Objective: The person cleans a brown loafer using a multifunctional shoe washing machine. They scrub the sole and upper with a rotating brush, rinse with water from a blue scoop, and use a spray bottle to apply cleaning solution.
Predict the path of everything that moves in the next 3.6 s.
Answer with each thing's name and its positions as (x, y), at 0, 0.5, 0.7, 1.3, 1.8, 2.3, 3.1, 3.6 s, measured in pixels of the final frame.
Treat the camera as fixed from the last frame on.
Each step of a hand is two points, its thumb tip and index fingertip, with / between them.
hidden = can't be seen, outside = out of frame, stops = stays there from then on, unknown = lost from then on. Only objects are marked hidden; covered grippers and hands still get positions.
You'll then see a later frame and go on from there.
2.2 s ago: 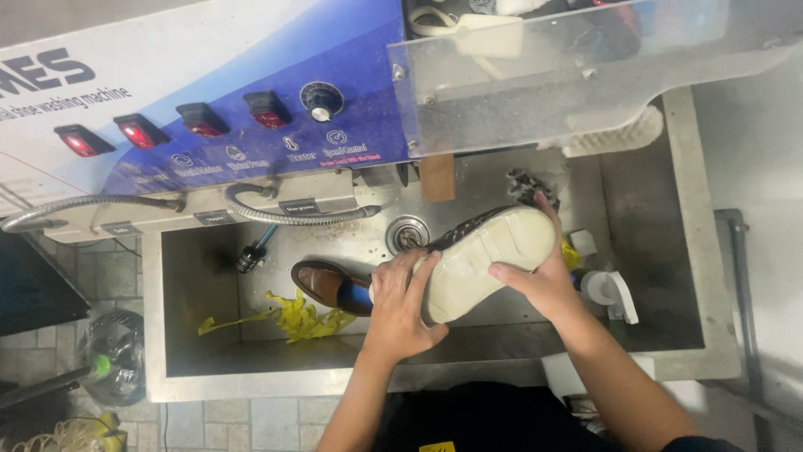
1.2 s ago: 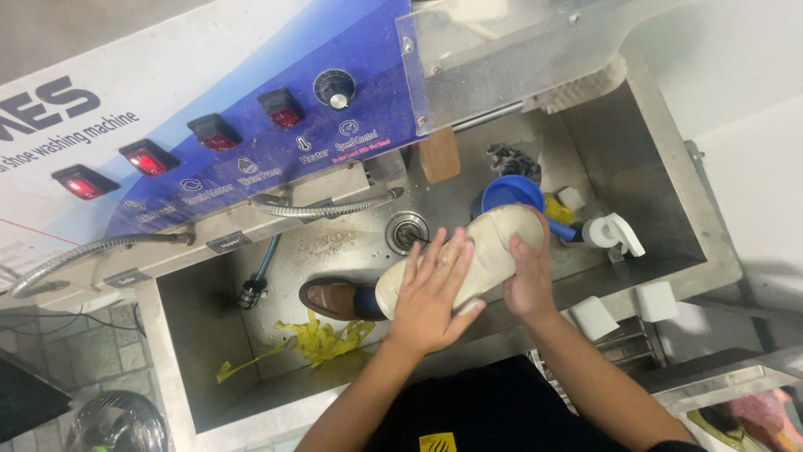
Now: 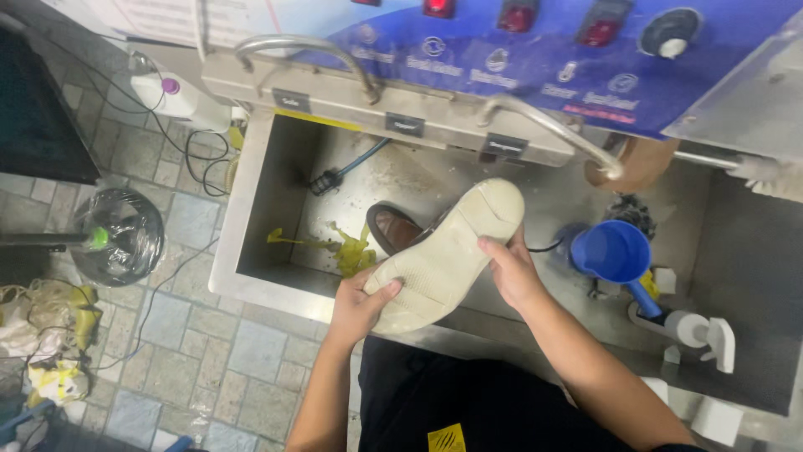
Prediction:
brown loafer with cream sole: (442, 257) (331, 226) (318, 225) (327, 220) (320, 216) (315, 216) (315, 226) (343, 223)
left hand: (399, 288)/(402, 271) (298, 243)/(303, 223) (293, 195)/(314, 186) (295, 191)/(331, 179) (285, 188)/(327, 174) (282, 195)/(325, 172) (285, 246)/(309, 198) (284, 244)/(300, 216)
right hand: (486, 244)/(495, 209) (344, 201)/(364, 175) (328, 187)/(336, 173) (339, 179)/(333, 182) (330, 183)/(345, 167) (319, 183)/(345, 160) (314, 235)/(365, 181) (378, 217)/(401, 193)

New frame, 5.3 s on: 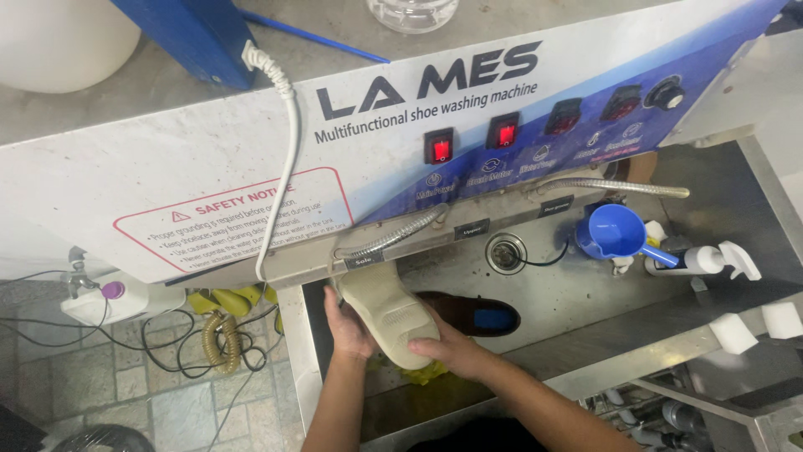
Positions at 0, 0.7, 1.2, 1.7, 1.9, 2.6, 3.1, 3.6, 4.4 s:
brown loafer with cream sole: (386, 310) (394, 346) (393, 360) (340, 421) (322, 423) outside stops
thin metal pick: hidden hidden hidden (590, 245) (388, 342) (318, 382) stops
left hand: (334, 287)/(370, 271) (365, 336)/(394, 318) (365, 353)/(391, 332) (318, 414)/(315, 379) (297, 423)/(294, 390) outside/(245, 421) (339, 448)/(246, 417) (336, 449)/(245, 416) (331, 450)/(239, 417)
right hand: (410, 346)/(404, 301) outside unknown

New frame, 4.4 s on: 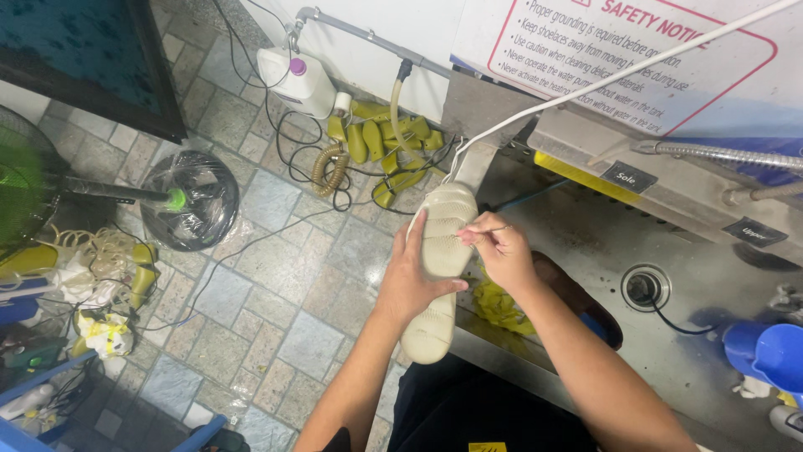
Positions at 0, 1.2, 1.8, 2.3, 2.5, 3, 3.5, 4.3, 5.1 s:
brown loafer with cream sole: (438, 271) (443, 272) (450, 269) (455, 278) (455, 263) (433, 245) (374, 283) (253, 276) (411, 285)
thin metal pick: (481, 232) (520, 294) hidden hidden hidden hidden hidden hidden hidden
blue spray gun with white tank: outside outside outside outside outside outside (532, 81) (314, 354) (592, 358)
left hand: (464, 292)/(417, 209) (437, 246)/(420, 211) (479, 291)/(436, 224) (459, 275)/(430, 227) (436, 255)/(461, 260) (407, 243)/(450, 249) (356, 299)/(390, 286) (284, 352)/(255, 334) (405, 326)/(375, 283)
right hand: (472, 231)/(471, 231) (509, 295)/(515, 295) (547, 268)/(552, 264) outside outside outside unknown

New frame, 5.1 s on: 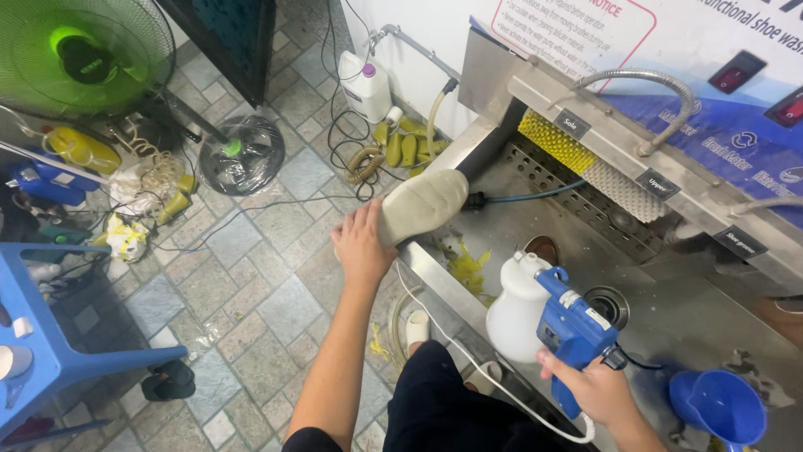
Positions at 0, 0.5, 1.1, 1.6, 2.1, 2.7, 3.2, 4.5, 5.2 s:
blue spray gun with white tank: (552, 320) (520, 297) (544, 296) (531, 300) (530, 306) (524, 299) (530, 311) (535, 301) (514, 310)
left hand: (393, 253)/(379, 199) (407, 257)/(387, 200) (402, 259)/(385, 206) stops
right hand: (544, 359)/(543, 351) (519, 336)/(524, 324) (545, 338)/(552, 328) (536, 340)/(543, 323) (537, 346)/(544, 322) (533, 340)/(538, 312) (538, 350)/(544, 327) (540, 341)/(546, 328) (526, 350)/(530, 320)

